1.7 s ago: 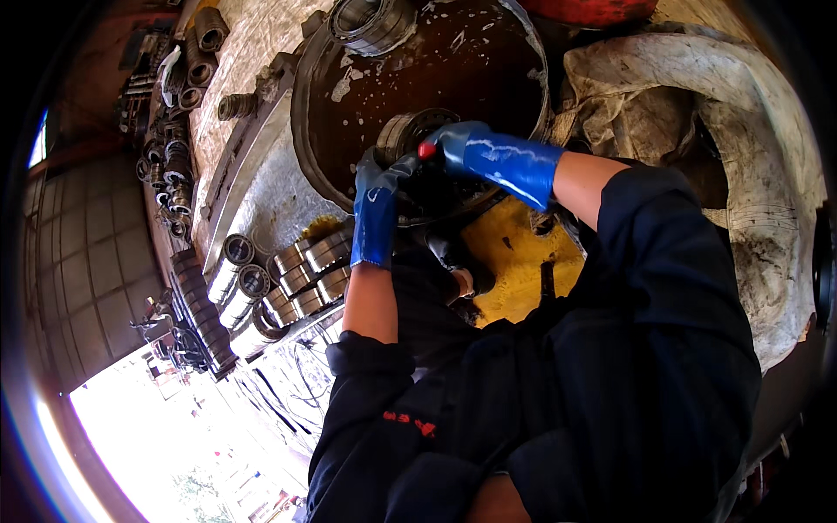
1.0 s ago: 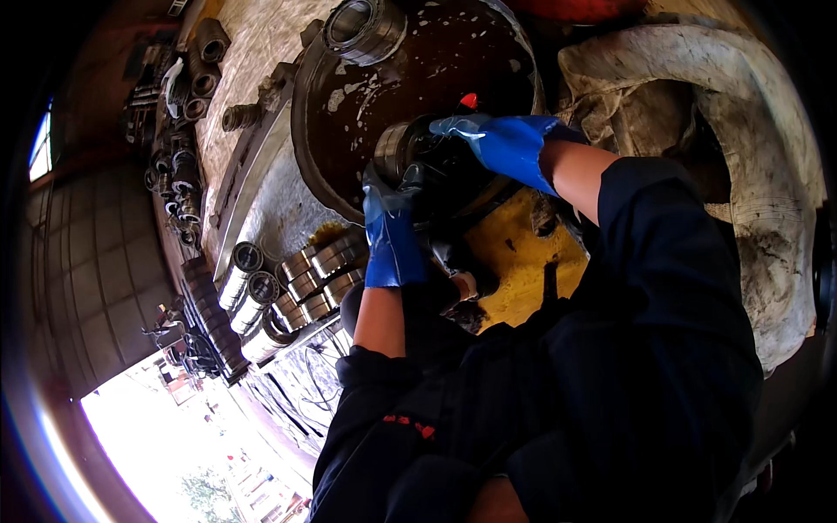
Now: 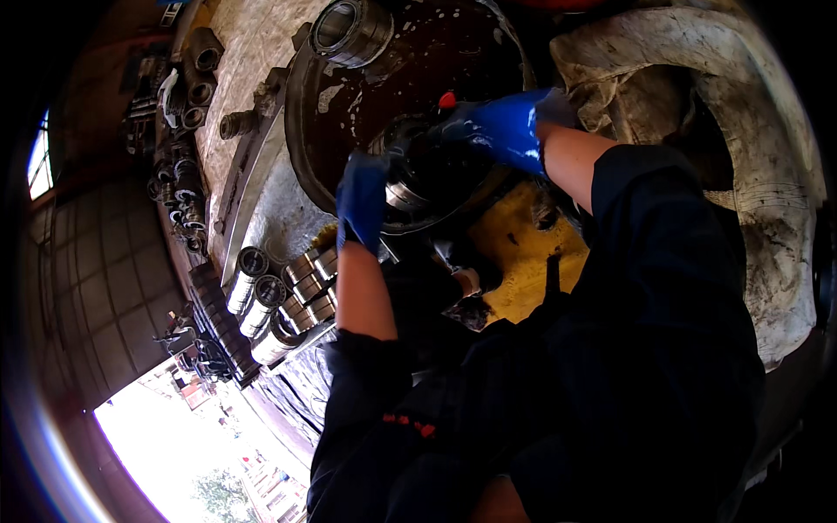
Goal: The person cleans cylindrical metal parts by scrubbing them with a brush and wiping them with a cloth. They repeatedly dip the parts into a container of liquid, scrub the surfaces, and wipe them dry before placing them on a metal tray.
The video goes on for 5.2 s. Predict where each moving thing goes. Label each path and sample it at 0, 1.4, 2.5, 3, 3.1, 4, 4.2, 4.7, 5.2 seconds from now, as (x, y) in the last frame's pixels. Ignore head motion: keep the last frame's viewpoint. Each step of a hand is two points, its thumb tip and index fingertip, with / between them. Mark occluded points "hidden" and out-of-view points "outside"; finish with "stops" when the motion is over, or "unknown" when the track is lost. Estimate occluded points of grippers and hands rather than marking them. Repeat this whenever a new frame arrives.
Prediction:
steel roller bearing: (405, 167) (410, 170) (410, 134) (391, 150) (385, 165) (410, 138) stops
red-handled brush: (447, 101) (434, 47) (440, 31) (440, 31) (440, 31) (440, 31) (440, 31) (440, 31) hidden
left hand: (392, 156)/(380, 158) (363, 171)/(368, 154) (348, 158)/(364, 141) (357, 159)/(378, 145) (362, 160)/(384, 146) (377, 138)/(393, 124) (377, 138)/(395, 125) (381, 134)/(396, 121) (375, 141)/(391, 129)
right hand: (433, 149)/(436, 149) (436, 66)/(445, 54) (376, 194)/(399, 170) (381, 196)/(399, 165) (384, 199)/(403, 169) (418, 152)/(428, 133) (427, 141)/(440, 120) (422, 141)/(440, 125) (419, 147)/(433, 126)

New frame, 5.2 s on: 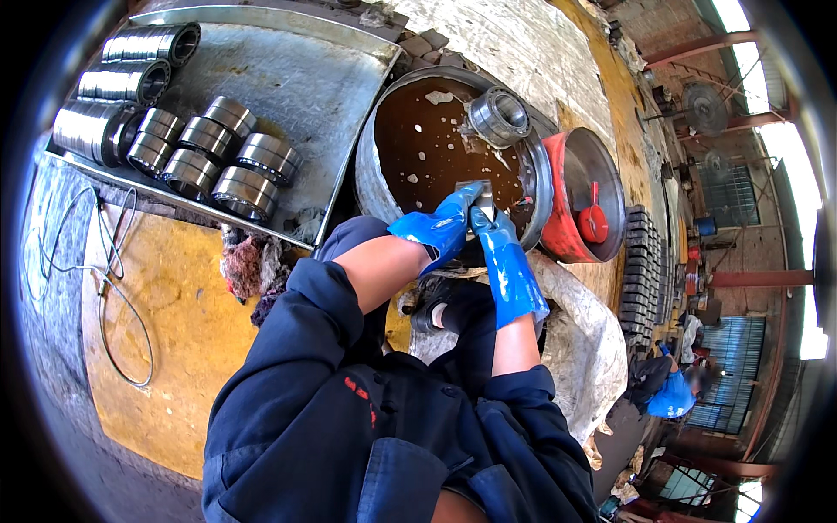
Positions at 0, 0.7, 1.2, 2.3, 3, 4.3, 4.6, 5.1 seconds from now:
left hand: (478, 182)/(488, 192) (476, 181)/(488, 191) (477, 181)/(488, 191) (478, 182)/(492, 193) (479, 183)/(491, 194) (481, 183)/(493, 196) (484, 180)/(493, 194) (485, 199)/(492, 196)
right hand: (468, 209)/(474, 209) (468, 209)/(476, 209) (469, 206)/(475, 210) (471, 209)/(478, 210) (472, 208)/(478, 209) (471, 207)/(477, 211) (474, 204)/(477, 207) (495, 204)/(495, 208)

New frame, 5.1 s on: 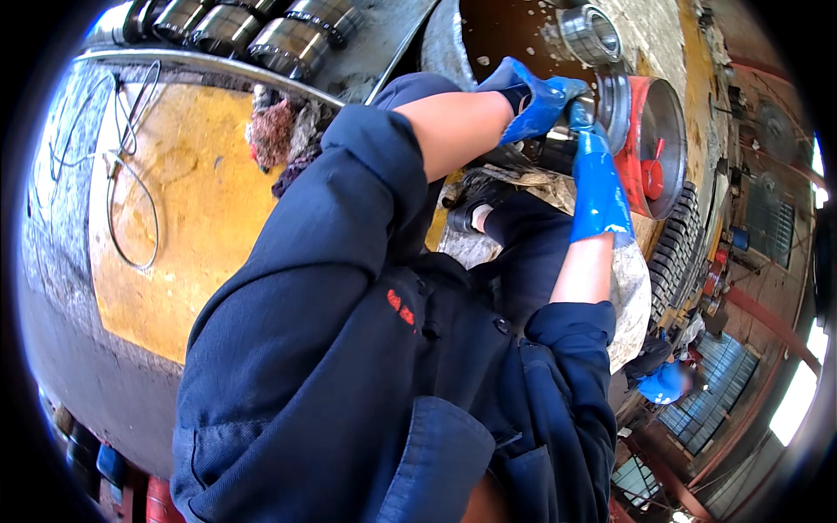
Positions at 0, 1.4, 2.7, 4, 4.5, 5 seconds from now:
steel roller bearing: (577, 110) outside outside stops
steel roller bearing: (590, 34) (590, 34) (590, 34) (579, 45) (566, 51) (574, 51)
left hand: (569, 100)/(575, 100) outside outside (548, 30)/(539, 36) stops
right hand: (572, 112)/(569, 117) outside (484, 18)/(482, 26) (539, 63)/(555, 56) (536, 79)/(547, 64) (562, 58)/(574, 39)

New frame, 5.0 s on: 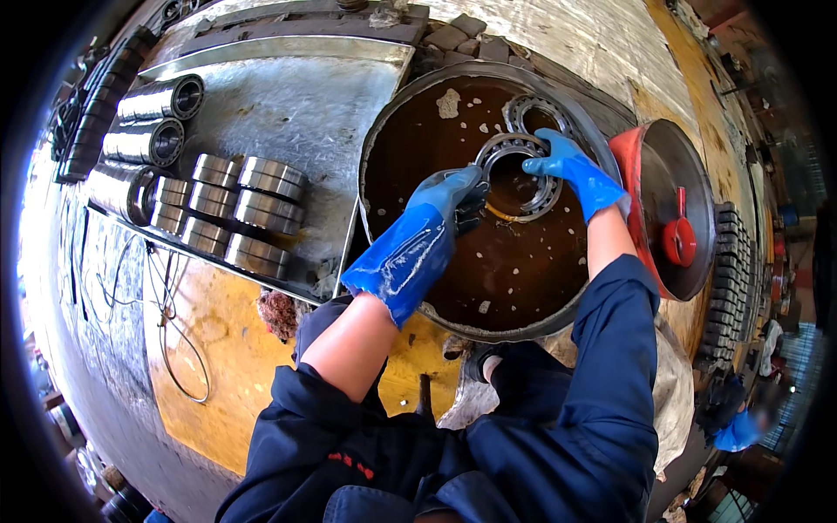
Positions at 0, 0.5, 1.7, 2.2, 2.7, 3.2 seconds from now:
steel roller bearing: (518, 178) (516, 177) (506, 191) (473, 230) (458, 262) (502, 257)
left hand: (473, 169)/(475, 175) (477, 169)/(480, 176) (443, 139)/(457, 149) (435, 136)/(446, 139) (470, 225)/(450, 190) (497, 280)/(489, 231)
right hand: (529, 168)/(540, 131) (526, 162)/(531, 137) (516, 198)/(543, 181) (485, 249)/(502, 218) (495, 273)/(480, 224) (479, 289)/(491, 283)

